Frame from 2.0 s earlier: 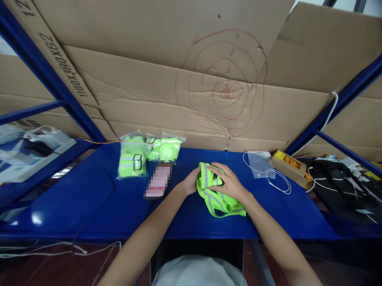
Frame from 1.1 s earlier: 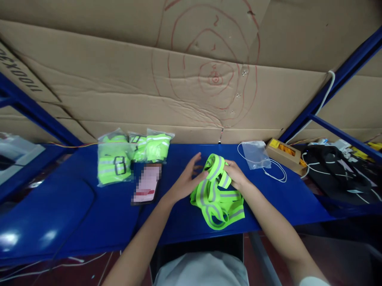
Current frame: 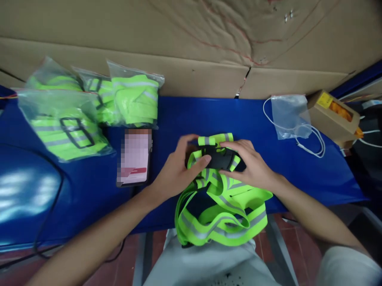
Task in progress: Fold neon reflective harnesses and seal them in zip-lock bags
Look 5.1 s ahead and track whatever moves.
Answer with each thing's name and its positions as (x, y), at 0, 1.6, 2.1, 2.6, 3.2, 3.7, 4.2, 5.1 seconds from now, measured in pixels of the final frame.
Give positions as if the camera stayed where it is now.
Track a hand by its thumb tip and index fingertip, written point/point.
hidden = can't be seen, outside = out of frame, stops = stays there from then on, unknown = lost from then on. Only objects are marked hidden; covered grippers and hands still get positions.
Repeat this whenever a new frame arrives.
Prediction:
neon green reflective harness: (220, 195) hidden hidden (243, 188) (222, 174) (233, 176) hidden (229, 150)

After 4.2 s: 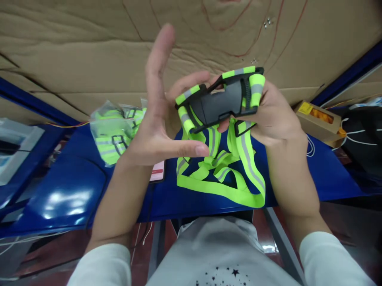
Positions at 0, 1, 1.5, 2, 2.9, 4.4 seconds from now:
neon green reflective harness: (222, 139) (213, 142) (211, 134) (206, 137) hidden (204, 120)
left hand: (217, 140)/(197, 38) (225, 124)/(222, 114) (222, 121)/(223, 113) (208, 101)/(231, 103) unknown
right hand: (222, 117)/(214, 89) (216, 99)/(205, 85) (214, 110)/(208, 80) (232, 129)/(203, 120) unknown

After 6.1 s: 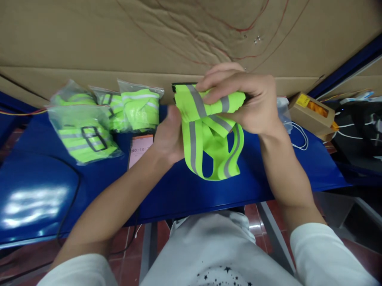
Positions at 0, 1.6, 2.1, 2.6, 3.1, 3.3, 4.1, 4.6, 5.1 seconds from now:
neon green reflective harness: (210, 123) (198, 111) (215, 91) (218, 118) (210, 130) (198, 144) (182, 148) (186, 151) (193, 158)
clear zip-lock bag: (284, 115) (284, 115) (284, 115) (284, 115) (284, 115) (284, 115) (256, 114) (246, 120) (215, 124)
left hand: (193, 95)/(211, 101) (207, 118)/(177, 78) (231, 130)/(223, 110) unknown
right hand: (208, 113)/(200, 108) (191, 114)/(173, 96) (198, 107)/(191, 84) (221, 129)/(198, 109) (217, 131)/(215, 118) (206, 151)/(201, 133) (264, 129)/(252, 126) (231, 140)/(228, 137) (208, 146)/(204, 145)

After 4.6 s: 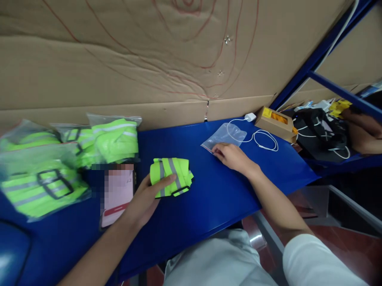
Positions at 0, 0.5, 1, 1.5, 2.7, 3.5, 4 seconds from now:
neon green reflective harness: (171, 176) (180, 183) (181, 183) (175, 179) (156, 167) (176, 174) (174, 172)
clear zip-lock bag: (224, 138) (195, 150) (196, 154) (192, 151) (190, 158) (195, 191) (197, 178)
left hand: (179, 174)/(175, 166) (186, 190)/(182, 174) (187, 190)/(182, 172) (184, 183)/(170, 167) (169, 168)/(153, 157) (178, 180)/(176, 167) (178, 180)/(173, 159)
right hand: (215, 156)/(212, 154) (192, 167)/(189, 167) (193, 168)/(190, 169) (189, 175)/(184, 173) (171, 182)/(178, 183) (175, 193)/(175, 164) (174, 189)/(172, 156)

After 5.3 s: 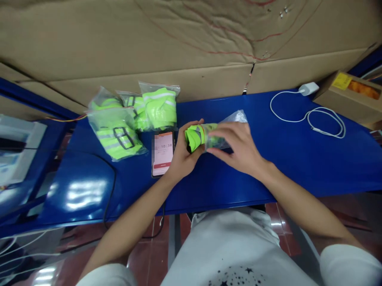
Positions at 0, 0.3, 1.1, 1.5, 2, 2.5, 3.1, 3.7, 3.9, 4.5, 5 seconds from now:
neon green reflective harness: (202, 137) (213, 147) (222, 149) (219, 153) (215, 147) (218, 156) (221, 169) (222, 192) (218, 190) (212, 191) (210, 188)
clear zip-lock bag: (227, 131) (232, 150) (227, 153) (220, 155) (216, 143) (218, 151) (223, 164) (222, 187) (218, 185) (215, 183) (211, 182)
left hand: (209, 147)/(200, 124) (215, 156)/(212, 137) (210, 150)/(221, 135) (209, 152)/(209, 132) (196, 140)/(203, 131) (204, 139)/(207, 136) (209, 143)/(219, 145) (227, 165)/(230, 168) (224, 162)/(228, 165) (223, 161)/(223, 164) (217, 154)/(214, 160)
right hand: (210, 150)/(209, 136) (214, 161)/(213, 144) (213, 153)/(209, 141) (212, 142)/(211, 134) (229, 152)/(214, 120) (229, 141)/(226, 138) (244, 139)/(233, 138) (224, 159)/(222, 159) (229, 158)/(223, 158) (228, 154)/(225, 155) (220, 163)/(223, 163)

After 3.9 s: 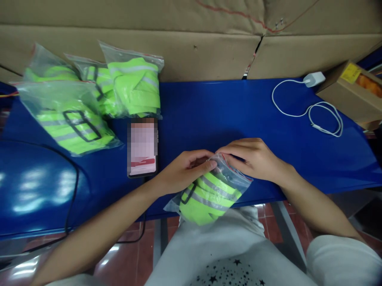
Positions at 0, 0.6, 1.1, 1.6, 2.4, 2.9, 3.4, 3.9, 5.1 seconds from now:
neon green reflective harness: (210, 197) (203, 198) (201, 196) (202, 195) (202, 196) (202, 198) (200, 189) stops
clear zip-lock bag: (210, 191) (207, 190) (202, 188) (202, 187) (203, 188) (202, 191) (199, 182) stops
left hand: (219, 164)/(223, 166) (217, 163)/(217, 164) (210, 153)/(207, 160) (213, 154)/(212, 156) (211, 156)/(213, 156) (210, 158)/(212, 159) (206, 152)/(205, 152) (206, 152)/(206, 152) (210, 158)/(209, 157)
right hand: (224, 158)/(217, 157) (224, 155)/(220, 155) (214, 165)/(217, 163) (213, 164)/(216, 162) (214, 166)/(214, 162) (212, 164)/(216, 165) (214, 161)/(215, 159) stops

